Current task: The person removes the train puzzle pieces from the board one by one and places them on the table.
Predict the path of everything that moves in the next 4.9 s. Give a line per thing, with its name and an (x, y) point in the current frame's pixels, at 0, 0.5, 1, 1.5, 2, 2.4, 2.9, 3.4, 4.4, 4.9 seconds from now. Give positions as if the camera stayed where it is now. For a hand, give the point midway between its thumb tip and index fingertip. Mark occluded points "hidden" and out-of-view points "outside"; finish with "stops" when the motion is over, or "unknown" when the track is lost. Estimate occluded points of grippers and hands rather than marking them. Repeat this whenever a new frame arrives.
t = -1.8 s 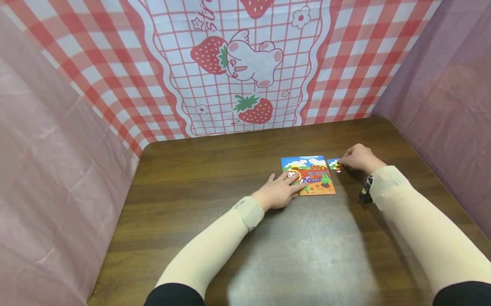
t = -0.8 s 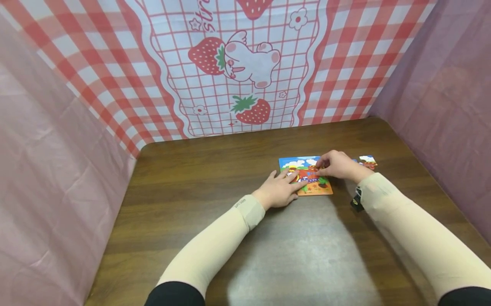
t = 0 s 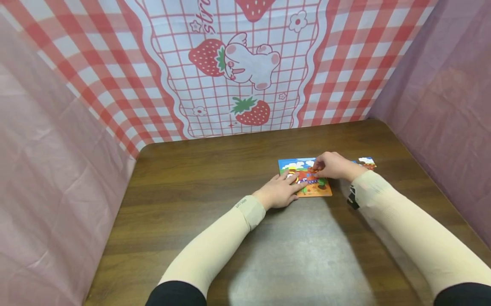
red, blue and green train carriage puzzle piece: (315, 176) (314, 176) (313, 175) (314, 174) (314, 173) (323, 169) (342, 168) (359, 173) (378, 180) (376, 182)
right hand: (318, 173) (318, 173) (318, 172) (321, 171) (321, 170) (330, 165) (350, 163) (365, 168) (383, 175) (382, 176)

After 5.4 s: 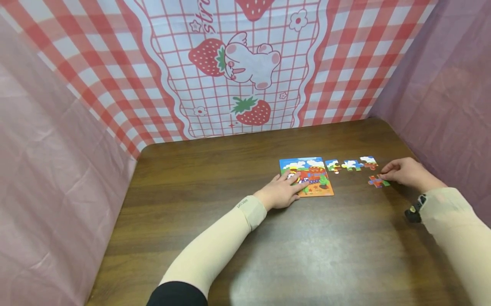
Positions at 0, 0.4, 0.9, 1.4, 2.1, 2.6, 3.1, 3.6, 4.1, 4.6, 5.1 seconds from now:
red puzzle piece with blue train wheels: (305, 177) (305, 177) (305, 177) (305, 177) (305, 177) (305, 176) (305, 176) (305, 177) (304, 175) (315, 172) (331, 170)
right hand: (384, 175) (384, 175) (373, 164) (332, 163) (310, 172) (307, 172) (306, 171) (308, 169) (308, 168) (319, 164) (336, 164)

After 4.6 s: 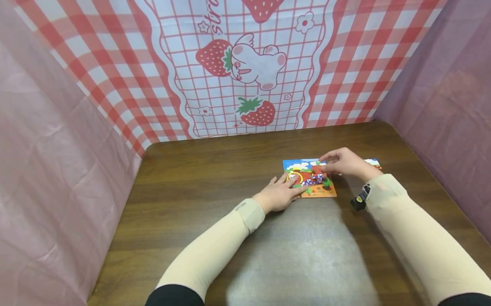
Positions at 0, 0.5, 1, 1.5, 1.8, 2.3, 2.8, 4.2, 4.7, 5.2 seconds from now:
red puzzle piece with blue train wheels: (318, 173) (334, 171) (350, 176) (361, 180) (364, 184) stops
right hand: (323, 166) (339, 165) (355, 169) (366, 173) (368, 178) (368, 180) (368, 180) (326, 172) (307, 174) (305, 178)

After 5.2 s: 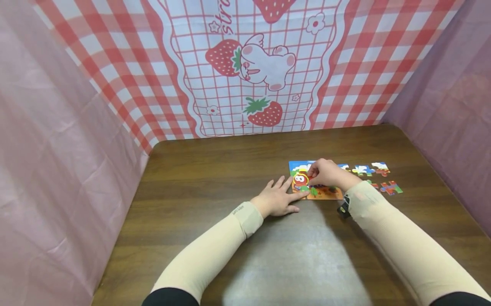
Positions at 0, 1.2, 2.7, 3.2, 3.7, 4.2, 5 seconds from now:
train face puzzle piece: (300, 179) (300, 179) (302, 176) (314, 171) (330, 172) (347, 175) (351, 186)
right hand: (312, 180) (308, 176) (313, 173) (325, 170) (341, 171) (357, 176) (361, 186)

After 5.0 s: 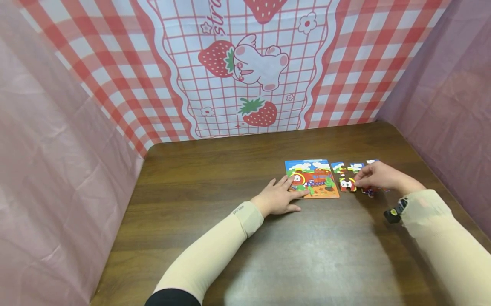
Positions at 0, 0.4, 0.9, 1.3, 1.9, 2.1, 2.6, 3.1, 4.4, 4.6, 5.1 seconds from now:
orange corner puzzle piece with green plant: (330, 190) (330, 190) (330, 190) (330, 190) (330, 190) (330, 190) (329, 192) (329, 191) (326, 188) (326, 187) (337, 183)
right hand: (357, 184) (356, 184) (356, 185) (353, 181) (324, 184) (323, 186) (323, 186) (324, 185) (333, 183) (333, 182) (345, 177)

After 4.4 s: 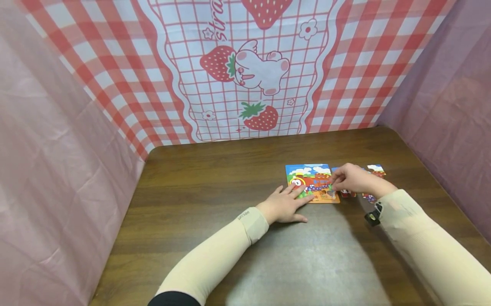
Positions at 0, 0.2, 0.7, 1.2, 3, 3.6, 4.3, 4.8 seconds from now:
orange corner puzzle piece with green plant: (327, 192) (327, 191) (337, 188) (363, 195) hidden (401, 210) stops
right hand: (334, 187) (334, 186) (345, 182) (369, 187) unknown

